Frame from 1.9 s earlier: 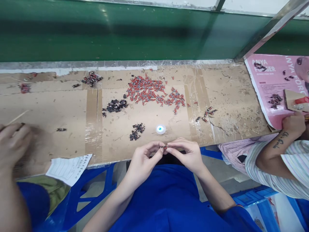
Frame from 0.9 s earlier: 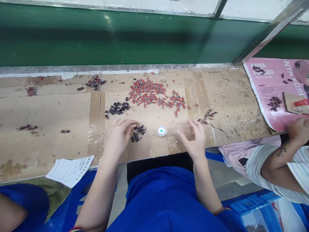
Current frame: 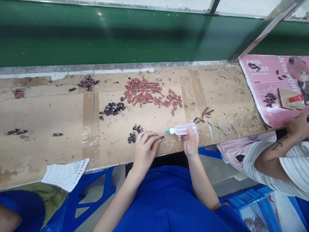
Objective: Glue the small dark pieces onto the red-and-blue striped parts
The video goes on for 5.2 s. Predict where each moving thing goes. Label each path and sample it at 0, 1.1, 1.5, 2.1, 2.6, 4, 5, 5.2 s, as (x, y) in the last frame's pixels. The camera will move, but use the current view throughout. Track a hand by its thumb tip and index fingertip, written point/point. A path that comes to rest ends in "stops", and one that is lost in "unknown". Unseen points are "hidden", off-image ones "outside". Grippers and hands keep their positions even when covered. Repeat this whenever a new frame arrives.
small glue bottle with blue tip: (182, 130) (180, 133) (180, 133) (187, 129) (158, 127) stops
small dark piece: (162, 137) (162, 137) (162, 137) (161, 137) (149, 143) (156, 143) (157, 146) (164, 143)
red-and-blue striped part: hidden hidden hidden hidden hidden (159, 142) (161, 146) (167, 143)
left hand: (160, 139)/(162, 139) (160, 139)/(159, 137) (160, 139)/(159, 136) (159, 139)/(158, 137) (146, 144)/(148, 142) (156, 146)/(156, 141) (163, 147)/(158, 142) (166, 149)/(161, 138)
right hand: (186, 126)/(185, 125) (179, 130)/(177, 134) (178, 131)/(176, 135) (183, 130)/(185, 129) (152, 139)/(156, 120) (160, 142)/(155, 143) (162, 146)/(159, 146) (168, 142)/(165, 142)

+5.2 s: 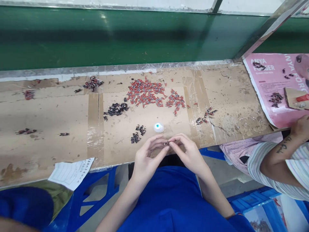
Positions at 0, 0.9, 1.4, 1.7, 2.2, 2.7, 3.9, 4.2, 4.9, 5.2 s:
small glue bottle with blue tip: (159, 128) (165, 126) (183, 131) (183, 134) (182, 134) (181, 134) (154, 125) stops
small dark piece: hidden hidden (162, 137) (163, 136) (163, 136) (163, 136) (155, 145) (159, 141) (162, 138) (162, 140)
red-and-blue striped part: hidden hidden hidden hidden hidden hidden hidden (189, 109) (164, 138) (164, 139)
left hand: (168, 150)/(164, 139) (136, 128)/(138, 129) (159, 139)/(162, 137) (160, 137)/(162, 135) (160, 137)/(162, 136) (160, 137)/(161, 137) (152, 145)/(156, 145) (157, 142)/(160, 141) (160, 142)/(163, 139) (160, 144)/(163, 141)
right hand: (171, 142)/(168, 142) (161, 133)/(162, 125) (181, 129)/(180, 128) (179, 132)/(180, 133) (179, 132)/(179, 133) (178, 131)/(178, 134) (188, 108)/(187, 109) (190, 107)/(187, 110) (167, 140)/(160, 140) (166, 142)/(160, 142)

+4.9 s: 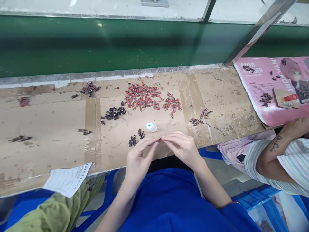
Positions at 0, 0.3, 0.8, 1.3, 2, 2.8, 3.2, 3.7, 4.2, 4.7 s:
small glue bottle with blue tip: (151, 127) (151, 127) (151, 127) (151, 127) (154, 125) (174, 131) (172, 131) (173, 131) (174, 131) (157, 128)
small dark piece: (159, 140) (159, 141) (157, 144) (185, 127) hidden hidden hidden hidden hidden hidden
red-and-blue striped part: (162, 139) (162, 141) (160, 143) (188, 126) hidden hidden hidden hidden hidden hidden
small dark piece: hidden hidden hidden hidden hidden (155, 134) (155, 134) (155, 135) (155, 134) (143, 136)
left hand: (158, 144)/(161, 140) (158, 145)/(161, 142) (158, 146)/(160, 143) (151, 142)/(150, 139) (139, 132)/(147, 131) (152, 136)/(155, 135) (152, 135)/(153, 134) (152, 135)/(152, 135) (152, 135)/(153, 135) (141, 139)/(143, 137)
right hand: (164, 141)/(158, 141) (163, 143)/(158, 143) (163, 144)/(159, 142) (189, 129)/(187, 127) (149, 131)/(154, 124) (171, 129)/(173, 131) (168, 131)/(171, 133) (170, 130)/(172, 133) (171, 129)/(174, 133) (151, 135)/(159, 121)

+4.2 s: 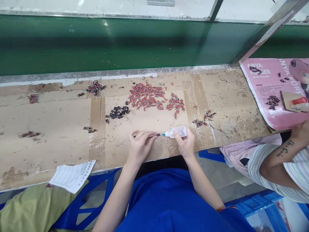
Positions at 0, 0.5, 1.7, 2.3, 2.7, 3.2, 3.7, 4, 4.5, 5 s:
small glue bottle with blue tip: (177, 132) (160, 129) stops
small dark piece: (158, 135) (147, 136) (155, 141) (164, 147) (164, 149) (166, 150) (165, 151) (166, 150) (173, 152) hidden
red-and-blue striped part: hidden hidden (174, 120) (166, 146) (166, 148) (167, 150) (168, 151) (169, 150) (176, 151) hidden
left hand: (155, 135)/(156, 135) (144, 139)/(146, 137) (154, 144)/(152, 141) (166, 151)/(161, 141) (166, 152)/(161, 141) (169, 153)/(164, 142) (170, 152)/(165, 144) (170, 153)/(163, 146) (172, 158)/(163, 139) (145, 131)/(150, 131)
right hand: (174, 131)/(177, 134) (154, 135)/(162, 121) (176, 120)/(174, 122) (173, 150)/(163, 147) (172, 153)/(162, 152) (172, 154)/(166, 155) (170, 152)/(168, 142) (171, 152)/(169, 143) (179, 151)/(177, 147) (170, 133)/(174, 121)

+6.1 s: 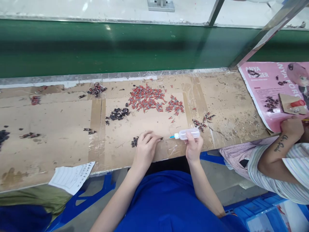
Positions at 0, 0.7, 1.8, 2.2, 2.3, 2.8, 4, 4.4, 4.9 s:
small glue bottle with blue tip: (187, 134) (177, 136) (184, 134) (159, 133) stops
small dark piece: (161, 139) (160, 139) (160, 140) (142, 140) (143, 140) (156, 147) (162, 148) (161, 150) hidden
red-and-blue striped part: hidden hidden hidden hidden hidden (172, 121) (164, 146) (163, 148) hidden
left hand: (159, 139)/(162, 139) (157, 139)/(159, 139) (156, 138)/(157, 139) (140, 143)/(140, 142) (140, 144)/(141, 141) (153, 149)/(156, 147) (163, 151)/(163, 148) (164, 151)/(164, 149) (138, 141)/(147, 138)
right hand: (186, 132)/(185, 134) (173, 134)/(175, 137) (177, 133)/(182, 133) (154, 141)/(161, 128) (162, 135)/(165, 125) (172, 124)/(171, 124) (164, 147)/(162, 148) (164, 148)/(165, 147) (189, 127)/(189, 122)

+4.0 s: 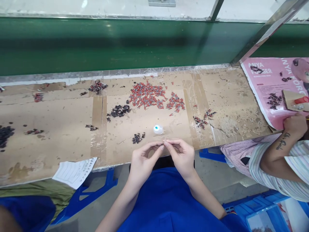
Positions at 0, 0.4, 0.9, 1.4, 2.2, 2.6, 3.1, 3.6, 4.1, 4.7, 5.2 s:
small glue bottle with blue tip: (158, 130) (158, 130) (158, 130) (167, 126) (172, 133) (171, 133) (171, 134) (172, 133) (156, 127) stops
small dark piece: hidden hidden hidden hidden (155, 135) (155, 135) (155, 135) (155, 135) (143, 136) (149, 140) (156, 140)
left hand: (164, 147)/(164, 145) (164, 147)/(165, 146) (139, 138)/(148, 135) (148, 133)/(150, 135) (152, 136)/(154, 136) (153, 136)/(154, 136) (153, 136)/(154, 136) (152, 136)/(153, 136) (140, 136)/(142, 137) (147, 142)/(149, 141) (156, 143)/(158, 141)
right hand: (164, 144)/(163, 144) (165, 144)/(165, 143) (189, 124)/(190, 119) (162, 134)/(167, 127) (170, 133)/(176, 136) (168, 134)/(175, 136) (169, 133)/(175, 136) (170, 133)/(177, 136) (151, 134)/(155, 123) (170, 113)/(170, 117) (160, 140)/(154, 139)

